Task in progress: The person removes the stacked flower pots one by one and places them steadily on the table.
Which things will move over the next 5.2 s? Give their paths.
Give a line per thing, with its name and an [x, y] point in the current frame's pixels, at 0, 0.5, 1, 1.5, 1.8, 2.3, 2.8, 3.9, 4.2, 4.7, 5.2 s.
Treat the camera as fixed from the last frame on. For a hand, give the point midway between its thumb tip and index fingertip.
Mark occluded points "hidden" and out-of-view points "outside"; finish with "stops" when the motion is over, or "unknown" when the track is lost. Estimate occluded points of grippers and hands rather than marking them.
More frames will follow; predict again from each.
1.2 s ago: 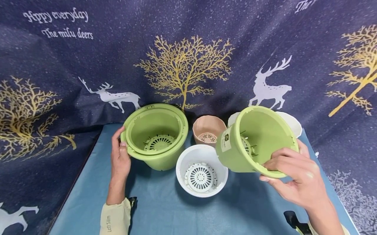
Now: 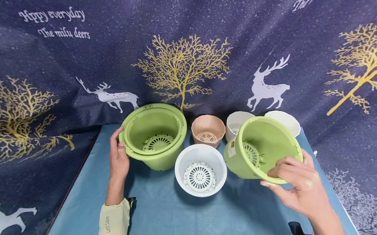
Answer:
small green flower pot: [263, 149] [263, 155] [261, 158] [258, 160] [256, 160] [254, 161] [253, 162] [252, 164] stops
right hand: [266, 184] [264, 187] [259, 187] [255, 188] [254, 188] [251, 188] [250, 188] [249, 188] [246, 184] [247, 176] [246, 171]

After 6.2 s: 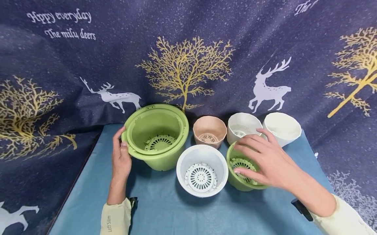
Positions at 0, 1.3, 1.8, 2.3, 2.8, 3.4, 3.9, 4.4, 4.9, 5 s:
right hand: [233, 160] [197, 154] [179, 155] [160, 159] [154, 160] [159, 162] stops

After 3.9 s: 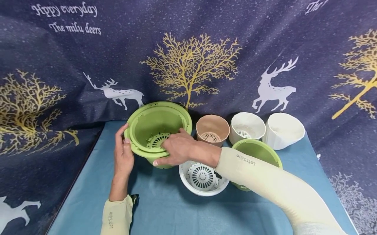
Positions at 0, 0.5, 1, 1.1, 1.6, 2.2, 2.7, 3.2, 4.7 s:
medium green flower pot: [159, 131] [159, 130] [159, 130] [159, 130] [160, 129] [159, 129] [160, 128] [159, 126] [159, 121]
right hand: [161, 161] [160, 160] [162, 160] [162, 160] [164, 160] [165, 160] [167, 158] [166, 155] [168, 144]

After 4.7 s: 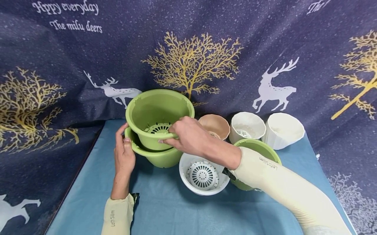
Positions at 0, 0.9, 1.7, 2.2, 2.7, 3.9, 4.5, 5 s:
medium green flower pot: [160, 120] [163, 113] [173, 104] [188, 99] [207, 97] [245, 98] [265, 101] [280, 103]
right hand: [168, 143] [173, 135] [187, 131] [198, 130] [215, 131] [255, 136] [275, 139] [289, 141]

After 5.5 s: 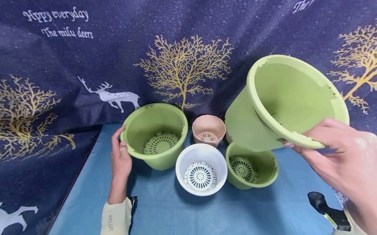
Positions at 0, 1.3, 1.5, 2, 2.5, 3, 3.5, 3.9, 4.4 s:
medium green flower pot: [283, 105] [319, 120] [322, 121] [331, 130] [335, 138] [335, 145] [333, 152] [331, 156] [328, 159]
right hand: [289, 141] [320, 154] [321, 154] [327, 162] [330, 169] [333, 179] [327, 181] [322, 182] [317, 183]

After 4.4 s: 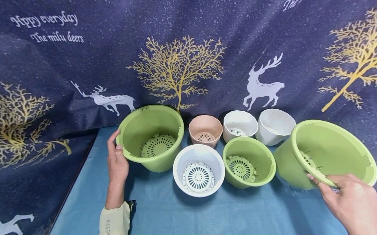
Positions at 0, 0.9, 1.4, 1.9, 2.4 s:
medium green flower pot: [324, 155] [316, 160] stops
right hand: [314, 181] [305, 181] stops

